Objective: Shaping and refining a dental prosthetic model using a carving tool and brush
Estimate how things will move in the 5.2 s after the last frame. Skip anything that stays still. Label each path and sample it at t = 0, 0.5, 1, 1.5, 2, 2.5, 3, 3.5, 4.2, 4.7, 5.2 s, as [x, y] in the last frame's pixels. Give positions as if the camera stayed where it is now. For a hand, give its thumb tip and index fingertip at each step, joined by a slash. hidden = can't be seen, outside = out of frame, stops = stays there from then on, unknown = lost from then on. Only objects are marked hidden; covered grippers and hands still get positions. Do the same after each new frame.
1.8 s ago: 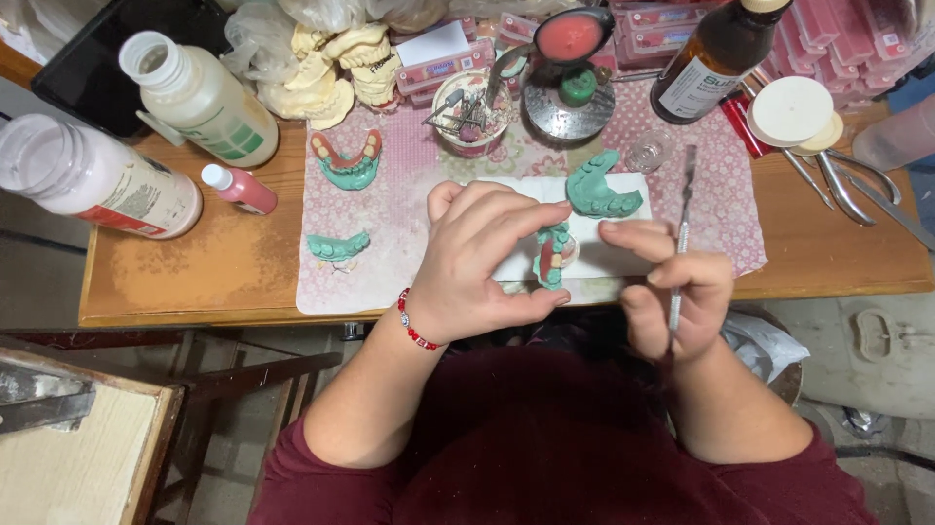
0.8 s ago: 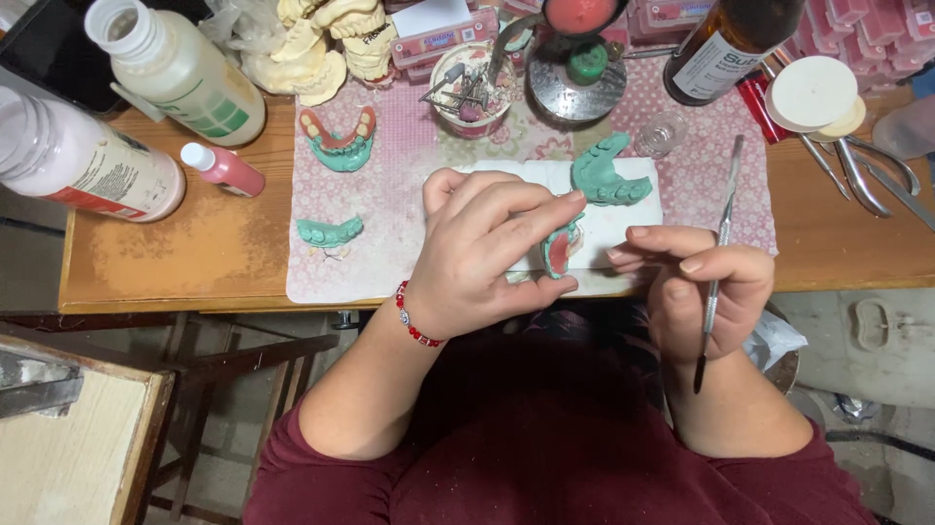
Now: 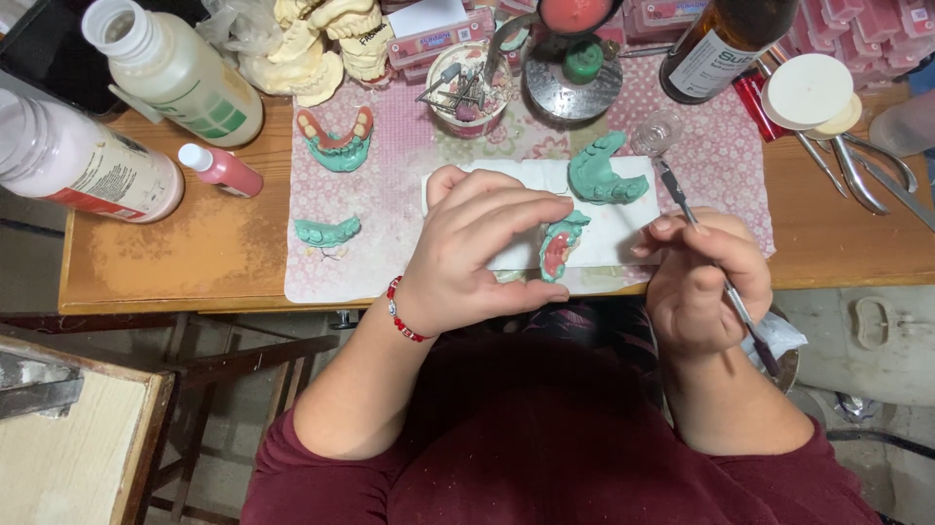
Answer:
small green dental model with pink gum and three teeth: [558, 246] [561, 251] [563, 261] [556, 263] [564, 276] [585, 297] [675, 294] [769, 177] [790, 174] stops
double-ended metal carving spatula: [714, 262] [722, 268] [669, 287] [650, 292] [720, 264] [749, 281] [789, 314] [821, 231] [657, 321] [668, 333] [665, 352]
small clear glass mixing cup: [571, 241] [571, 241] [571, 241] [571, 241] [571, 241] [571, 241] [571, 241] [571, 241] [565, 252] [566, 258] [559, 265]
left hand: [572, 295]/[563, 209] [545, 296]/[575, 210] [549, 308]/[585, 219] [553, 312]/[582, 220] [520, 308]/[551, 220] [537, 324]/[570, 266] [622, 314]/[611, 265] [536, 278]/[498, 215] [577, 248]/[568, 226] [575, 259]/[568, 234] [573, 256]/[563, 247]
right hand: [713, 276]/[694, 236] [713, 272]/[688, 242] [633, 354]/[641, 312] [615, 359]/[622, 318] [621, 292]/[686, 280] [623, 317]/[709, 320] [673, 310]/[742, 331] [774, 193]/[841, 197] [640, 324]/[625, 304] [616, 308]/[602, 297] [604, 321]/[587, 307]

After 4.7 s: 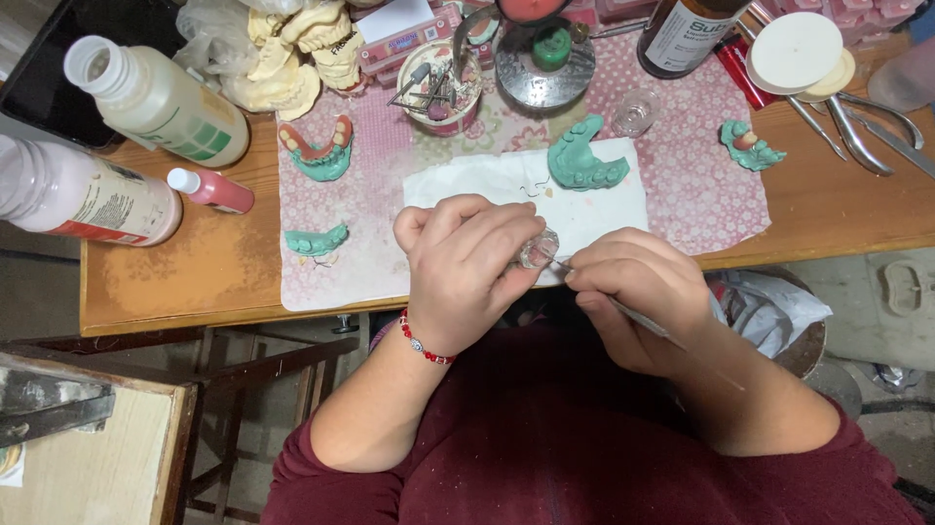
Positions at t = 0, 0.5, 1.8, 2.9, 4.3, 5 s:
double-ended metal carving spatula: [640, 318] [636, 337] [647, 321] [678, 255] [802, 160] [756, 227]
small clear glass mixing cup: [538, 249] [532, 257] [521, 261] [502, 258] hidden hidden
small lump of pink acrylic: hidden hidden hidden [559, 237] [650, 135] [625, 185]
left hand: [544, 250]/[539, 224] [545, 246]/[534, 238] [530, 252]/[531, 234] [554, 258]/[497, 238] [518, 194]/[490, 136] [659, 220]/[611, 167]
right hand: [586, 296]/[574, 286] [573, 310]/[559, 296] [588, 295]/[571, 289] [685, 242]/[654, 247] [802, 132]/[761, 140] [751, 216]/[719, 204]

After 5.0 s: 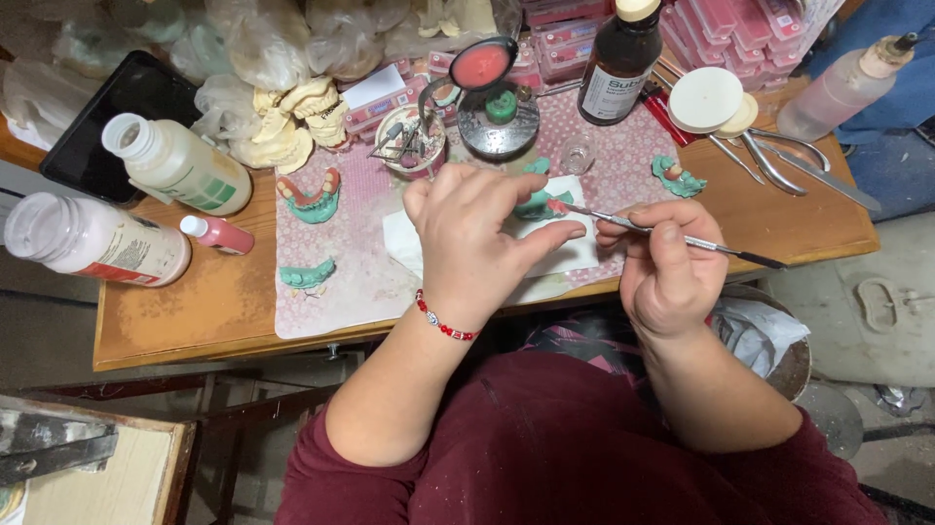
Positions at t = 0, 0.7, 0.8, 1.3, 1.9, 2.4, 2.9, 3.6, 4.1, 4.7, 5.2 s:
double-ended metal carving spatula: [669, 235] [712, 238] [723, 224] [725, 221] [747, 217] [747, 218] [744, 218] [741, 218] [696, 213] [587, 229] [497, 250]
small lump of pink acrylic: [557, 206] hidden hidden hidden hidden hidden hidden [538, 212] stops
left hand: [582, 231]/[541, 191] [538, 206]/[545, 187] [523, 201]/[540, 178] [553, 242]/[517, 229] [550, 220]/[536, 209] [550, 235]/[551, 204] [550, 215]/[541, 206] [548, 228]/[540, 189] [383, 195]/[382, 246] [402, 220]/[399, 256] [404, 265]/[436, 240]
right hand: [662, 225]/[640, 218] [707, 228]/[676, 227] [725, 214]/[698, 209] [716, 211]/[691, 208] [727, 208]/[700, 203] [726, 213]/[701, 206] [726, 214]/[699, 207] [726, 214]/[700, 207] [664, 245]/[670, 162] [619, 224]/[603, 224] [592, 159]/[573, 147]

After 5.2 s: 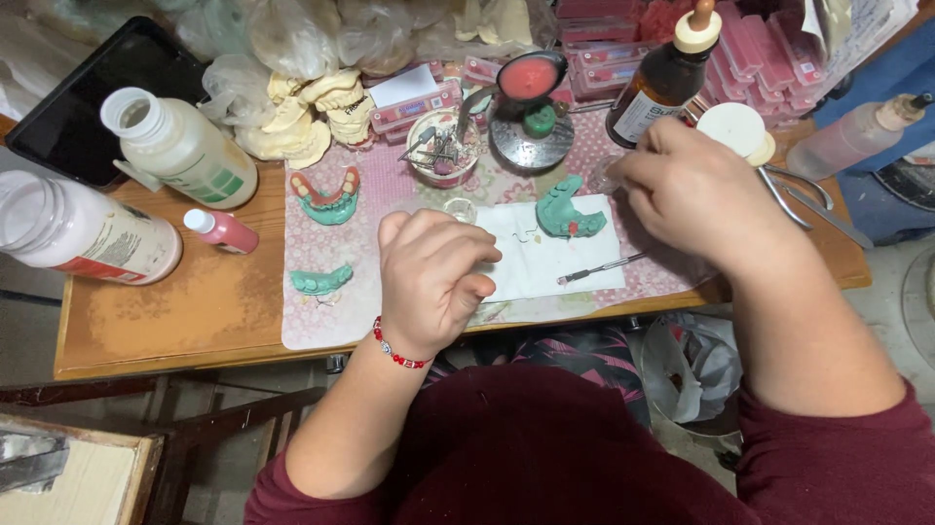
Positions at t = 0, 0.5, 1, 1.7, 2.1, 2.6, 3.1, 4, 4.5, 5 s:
dropper with cream cap and rubber bulb: [697, 29] [697, 29] [697, 29] [697, 29] [697, 29] [697, 29] [697, 29] [696, 30] [721, 1] [861, 27]
left hand: [485, 289]/[493, 259] [483, 293]/[489, 269] [502, 290]/[496, 274] [516, 299]/[496, 275] [518, 301]/[496, 275] [519, 302]/[498, 277] [519, 303]/[498, 279] [512, 300]/[502, 286] stops
right hand: [637, 184]/[616, 170] [639, 154]/[639, 157] [584, 233]/[589, 220] [579, 231]/[578, 227] [577, 241]/[575, 214] [569, 236]/[567, 219] [571, 234]/[566, 217] outside outside outside

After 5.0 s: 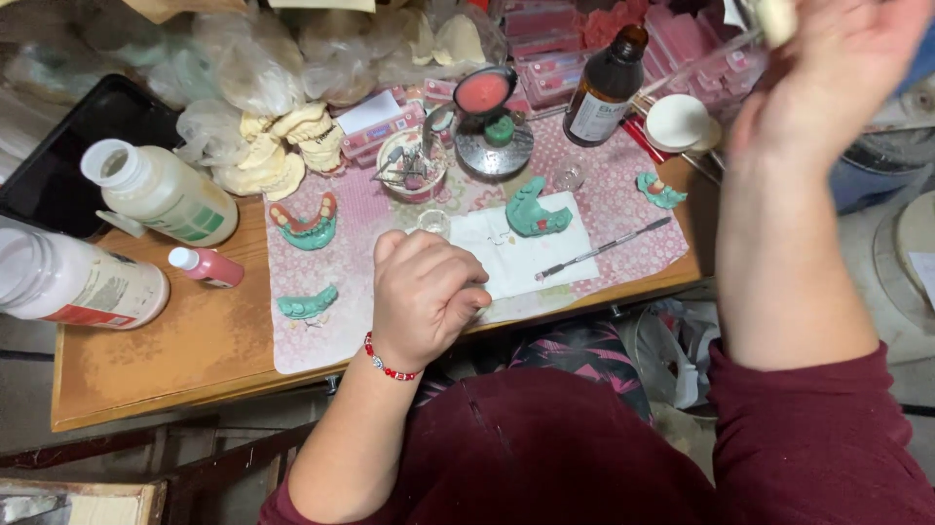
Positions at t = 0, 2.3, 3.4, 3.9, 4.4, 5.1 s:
left hand: [486, 298]/[480, 284] [465, 256]/[463, 249] [574, 217]/[558, 222] [565, 215]/[560, 218] [536, 244]/[538, 221] [473, 256]/[473, 248]
right hand: outside [674, 61]/[686, 96] [582, 239]/[574, 241] [570, 238]/[570, 241] [562, 239]/[565, 243] [587, 249]/[587, 242]

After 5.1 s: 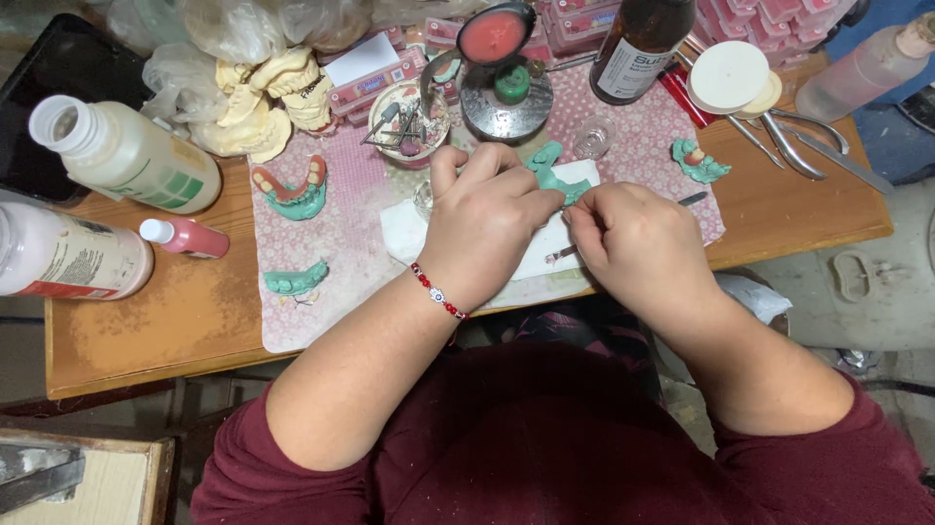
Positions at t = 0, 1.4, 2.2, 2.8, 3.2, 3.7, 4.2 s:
left hand: [471, 224]/[471, 215] [555, 195]/[562, 202] [551, 218]/[554, 194] [558, 216]/[555, 202] [561, 209]/[554, 201] [560, 197]/[553, 201] [564, 196]/[553, 202]
right hand: [599, 219]/[600, 211] [572, 206]/[577, 184] [575, 208]/[582, 187] [579, 209]/[581, 184] [575, 207]/[580, 184] [570, 207]/[580, 188] [570, 207]/[583, 191]

